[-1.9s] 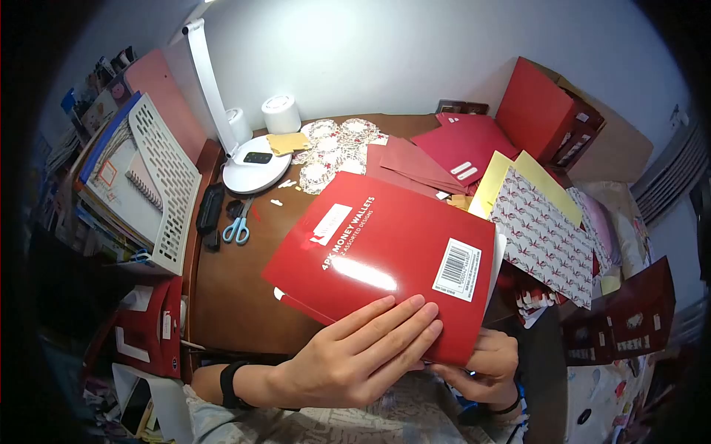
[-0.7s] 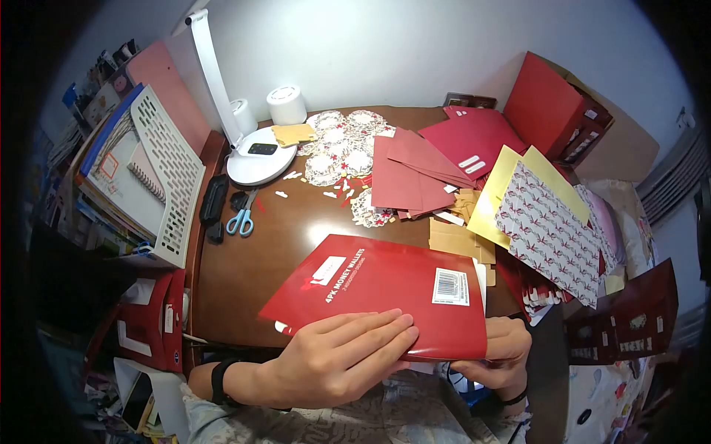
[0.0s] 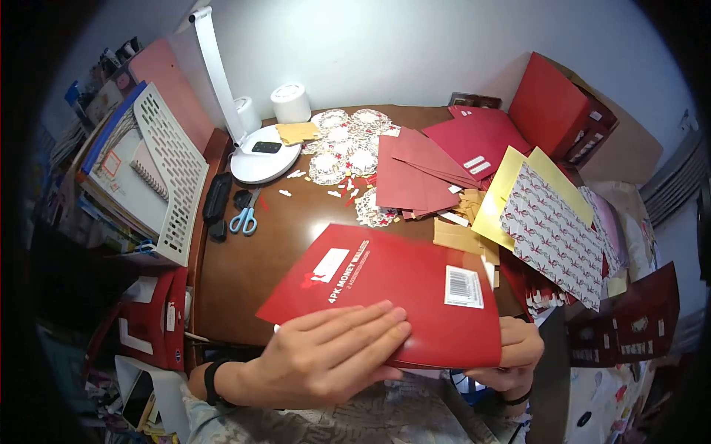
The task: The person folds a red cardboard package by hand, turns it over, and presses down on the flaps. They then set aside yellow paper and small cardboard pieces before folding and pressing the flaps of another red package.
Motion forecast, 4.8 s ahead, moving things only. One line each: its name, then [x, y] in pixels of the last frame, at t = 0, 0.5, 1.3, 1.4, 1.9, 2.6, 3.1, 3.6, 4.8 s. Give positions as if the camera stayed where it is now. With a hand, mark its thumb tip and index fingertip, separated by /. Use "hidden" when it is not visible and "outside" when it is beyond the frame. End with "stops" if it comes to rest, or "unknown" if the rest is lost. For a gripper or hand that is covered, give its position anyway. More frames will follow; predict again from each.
red cardboard money wallet package: [389, 289] [389, 291] [387, 272] [390, 280] [367, 299] [371, 263] [376, 263] [367, 279] [357, 284]
left hand: [390, 368]/[401, 329] [368, 364]/[369, 334] [278, 333]/[281, 254] [302, 345]/[294, 267] [346, 396]/[338, 341] [379, 370]/[407, 342] [353, 358]/[389, 341] [376, 362]/[392, 352] [321, 348]/[359, 362]
right hand: [454, 375]/[458, 364] [458, 369]/[467, 356] [516, 326]/[522, 324] [522, 318]/[527, 319] [505, 332]/[486, 317] [427, 368]/[414, 345] [431, 363]/[419, 338] [446, 345]/[437, 316] [467, 332]/[459, 301]

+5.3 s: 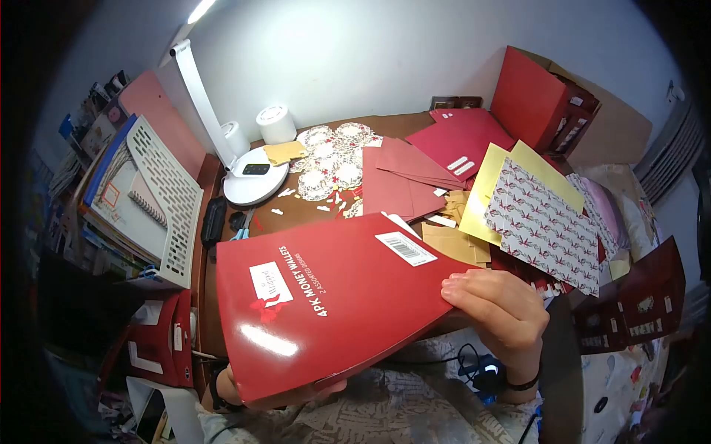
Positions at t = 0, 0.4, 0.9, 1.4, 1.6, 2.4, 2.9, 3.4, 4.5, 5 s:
red cardboard money wallet package: [336, 294] [328, 294] [345, 239] [378, 299] [365, 262] [374, 249] [391, 254] [375, 253] [374, 269] [366, 280]
left hand: [342, 347]/[368, 347] [316, 393]/[311, 366] [271, 322]/[246, 253] [295, 310]/[289, 228] [265, 262]/[257, 206] [273, 256]/[277, 225] [285, 267]/[287, 235] [284, 257]/[287, 229] [406, 340]/[417, 308] [401, 346]/[412, 306]
right hand: [459, 315]/[449, 287] [468, 300]/[463, 276] [485, 274]/[485, 260] [481, 236]/[463, 236] [509, 229]/[489, 211] [468, 318]/[502, 271] [466, 305]/[491, 287] [442, 357]/[459, 321] [427, 337]/[440, 321] [414, 348]/[416, 321]

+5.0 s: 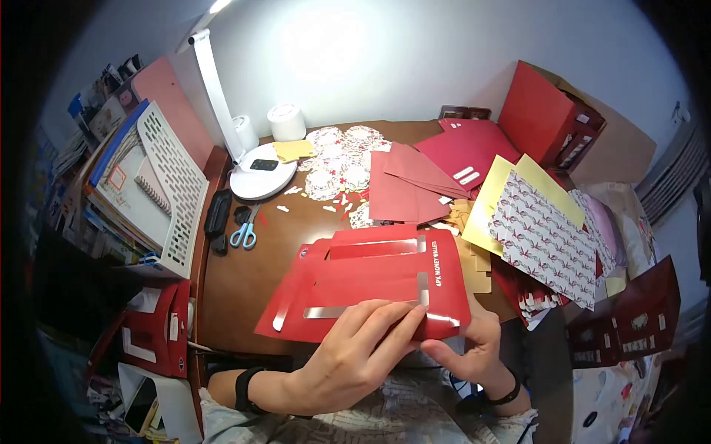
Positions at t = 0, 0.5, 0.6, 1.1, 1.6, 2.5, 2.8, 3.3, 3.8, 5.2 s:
red cardboard money wallet package: [372, 280] [372, 269] [372, 267] [375, 278] [376, 273] [380, 266] [382, 272] [402, 329] [398, 303] [406, 295]
left hand: [402, 346]/[417, 307] [392, 349]/[413, 315] [391, 351]/[415, 319] [388, 344]/[398, 310] [384, 348]/[399, 319] [246, 286]/[273, 253] [273, 323]/[283, 271] [270, 439]/[353, 376] [323, 435]/[375, 363] [365, 405]/[352, 370]
right hand: [416, 349]/[419, 323] [412, 349]/[415, 334] [412, 349]/[417, 333] [424, 355]/[426, 333] [415, 355]/[415, 332] [473, 342]/[488, 299] [469, 350]/[480, 301] [474, 352]/[473, 296] [475, 360]/[495, 328] [422, 355]/[410, 336]

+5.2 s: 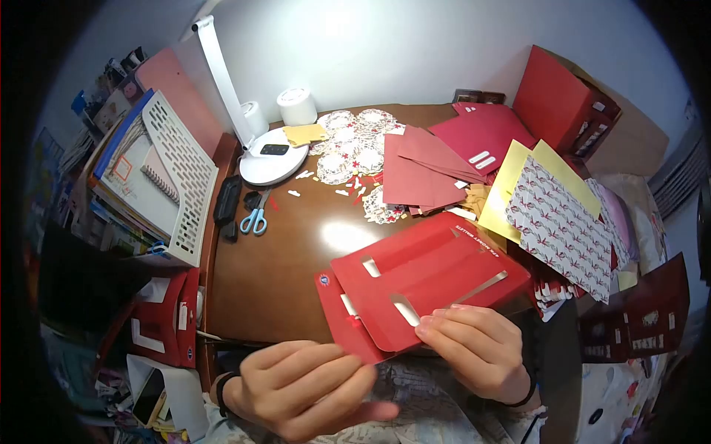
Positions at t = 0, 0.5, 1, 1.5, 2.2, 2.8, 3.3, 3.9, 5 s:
red cardboard money wallet package: [422, 283] [410, 277] [409, 278] [394, 275] [381, 272] [375, 271] [377, 272] [387, 260] [384, 264]
left hand: [377, 399]/[364, 363] [380, 348]/[390, 323] [371, 350]/[383, 328] [375, 334]/[382, 312] [391, 330]/[402, 306] [379, 328]/[390, 304] [398, 328]/[410, 304] [366, 316]/[367, 288] [333, 310]/[338, 290]
right hand: [438, 347]/[425, 327] [430, 348]/[424, 326] [447, 332]/[441, 308] [459, 322]/[452, 300] [446, 327]/[438, 304] [466, 322]/[458, 298] [461, 321]/[452, 300] [474, 313]/[466, 294] [471, 308]/[470, 291]

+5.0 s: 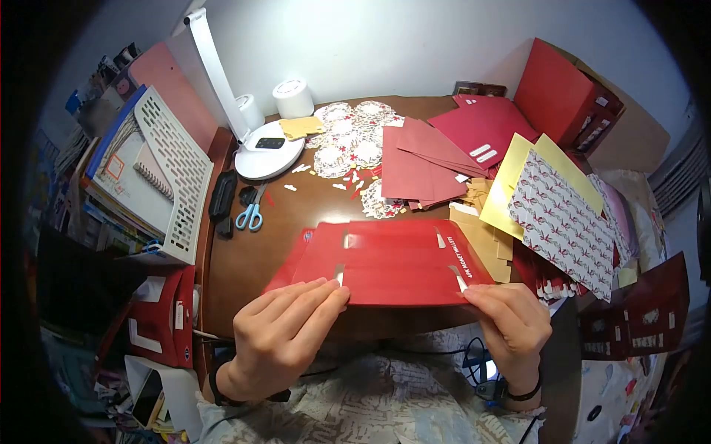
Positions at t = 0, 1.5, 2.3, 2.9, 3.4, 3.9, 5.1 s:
red cardboard money wallet package: [383, 263] [370, 272] [383, 273] [379, 270] [395, 212] [414, 239] [415, 228]
left hand: [330, 311]/[335, 291] [366, 323]/[377, 306] [346, 325]/[356, 305] [317, 319]/[333, 296] [290, 248]/[300, 232] [303, 240]/[310, 224] [309, 255]/[314, 241]
right hand: [474, 308]/[473, 291] [454, 331]/[463, 312] [471, 325]/[472, 313] [449, 348]/[473, 312] [480, 272]/[495, 220] [484, 294]/[490, 270] [481, 296]/[483, 272]

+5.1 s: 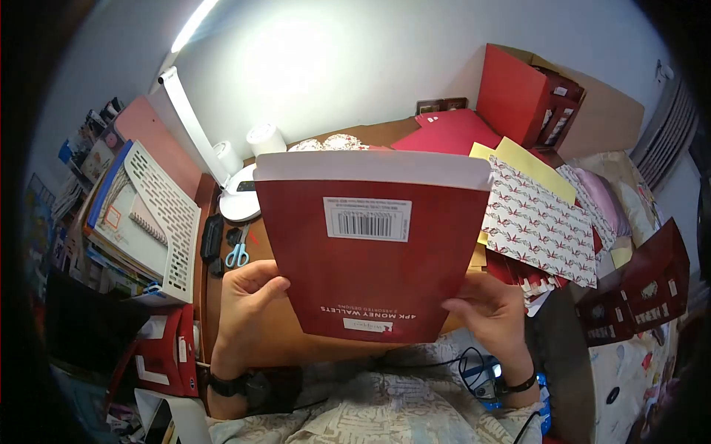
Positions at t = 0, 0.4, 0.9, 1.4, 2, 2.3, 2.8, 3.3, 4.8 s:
red cardboard money wallet package: [372, 250] [366, 255] [356, 248] [381, 294] [357, 309] [332, 301] [340, 254] [342, 295] [346, 330]
left hand: [285, 283]/[288, 271] [280, 280]/[282, 266] [276, 282]/[279, 268] [273, 298]/[275, 279] [272, 333]/[266, 311] [286, 343]/[276, 314] [239, 249]/[254, 230] [281, 257]/[277, 232] [399, 304]/[413, 283]
right hand: [443, 303]/[444, 280] [434, 303]/[432, 289] [431, 313]/[428, 302] [469, 292]/[469, 274] [447, 303]/[448, 276] [433, 313]/[430, 293] [428, 314]/[426, 285] [434, 293]/[429, 273] [426, 302]/[423, 285]

